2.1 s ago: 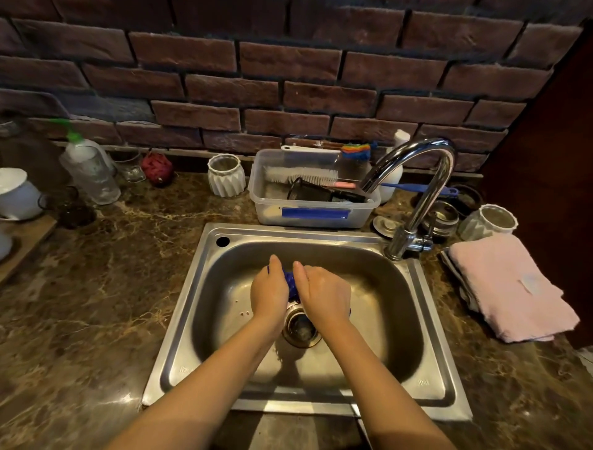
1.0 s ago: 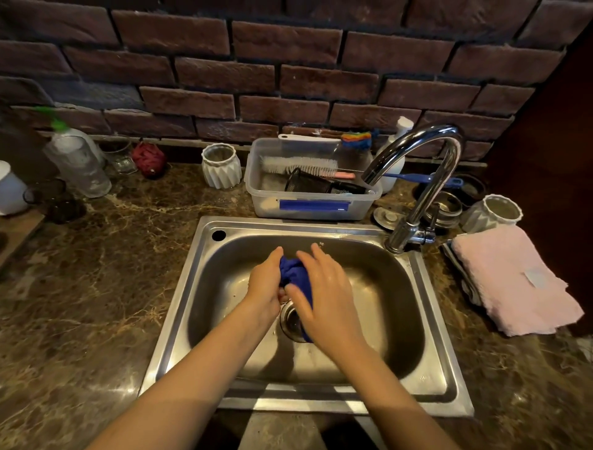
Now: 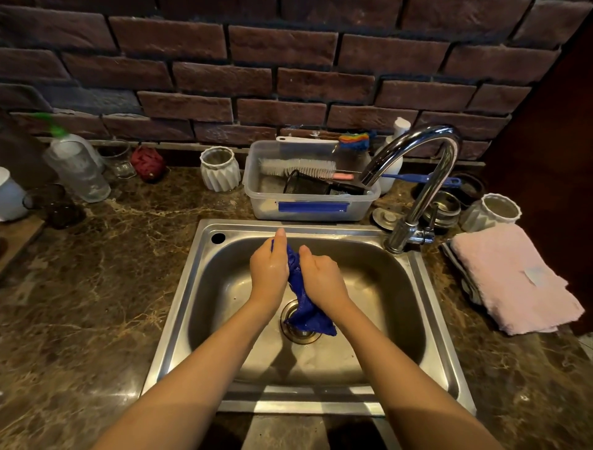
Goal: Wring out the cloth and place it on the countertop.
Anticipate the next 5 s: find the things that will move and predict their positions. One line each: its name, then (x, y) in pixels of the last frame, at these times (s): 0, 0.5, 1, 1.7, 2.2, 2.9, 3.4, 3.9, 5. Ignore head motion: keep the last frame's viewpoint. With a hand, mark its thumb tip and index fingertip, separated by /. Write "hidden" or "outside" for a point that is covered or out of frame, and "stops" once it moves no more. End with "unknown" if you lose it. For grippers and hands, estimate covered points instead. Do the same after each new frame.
blue cloth: (302, 300) (295, 289) (291, 272) (281, 283) (298, 295) (289, 278) (294, 285) (295, 283) (294, 303)
left hand: (282, 229)/(289, 257) (288, 216)/(298, 240) (303, 288)/(304, 282) (291, 235)/(294, 291) (281, 252)/(291, 289) (293, 266)/(295, 277) (272, 249)/(290, 271) (278, 251)/(293, 273) (312, 289)/(306, 283)
right hand: (303, 244)/(297, 274) (304, 241)/(290, 265) (323, 267)/(317, 242) (284, 271)/(303, 273) (295, 262)/(296, 297) (279, 290)/(279, 244) (292, 246)/(295, 266) (308, 251)/(298, 274) (296, 239)/(292, 269)

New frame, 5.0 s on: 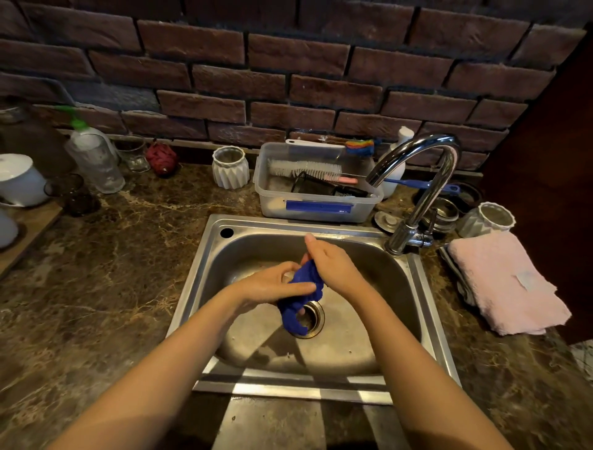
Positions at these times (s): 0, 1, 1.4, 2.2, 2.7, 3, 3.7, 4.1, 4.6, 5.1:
blue cloth: (301, 292) (294, 264) (288, 276) (279, 270) (286, 275) (287, 276) (296, 286) (293, 283) (291, 279) (291, 275)
left hand: (318, 280)/(312, 276) (296, 257)/(303, 259) (277, 242)/(283, 248) (291, 268)/(302, 281) (292, 273)/(296, 289) (291, 274)/(296, 285) (290, 265)/(309, 283) (287, 265)/(298, 278) (284, 262)/(291, 275) (287, 255)/(292, 267)
right hand: (305, 233)/(300, 261) (304, 270)/(297, 255) (313, 268)/(323, 246) (292, 253)/(290, 265) (305, 263)/(296, 288) (300, 267)/(288, 289) (281, 294)/(288, 260) (304, 266)/(299, 279) (301, 268)/(294, 297) (303, 264)/(291, 287)

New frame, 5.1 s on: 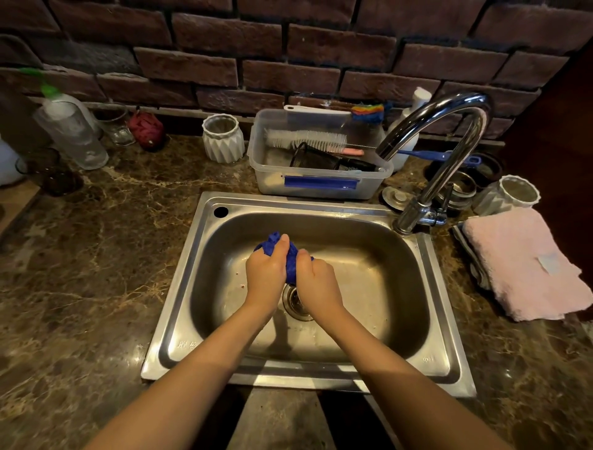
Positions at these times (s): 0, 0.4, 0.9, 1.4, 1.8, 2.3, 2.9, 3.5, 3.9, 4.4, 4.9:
blue cloth: (289, 261) (292, 273) (256, 312) (177, 311) (46, 354) outside outside outside outside outside outside
left hand: (284, 238)/(290, 252) (294, 250)/(294, 273) (254, 230)/(273, 269) (130, 246)/(165, 288) outside outside outside outside outside outside outside
right hand: (302, 249)/(289, 274) (297, 278)/(293, 284) (293, 277)/(289, 256) (190, 270)/(188, 263) outside/(30, 298) outside outside outside outside outside outside

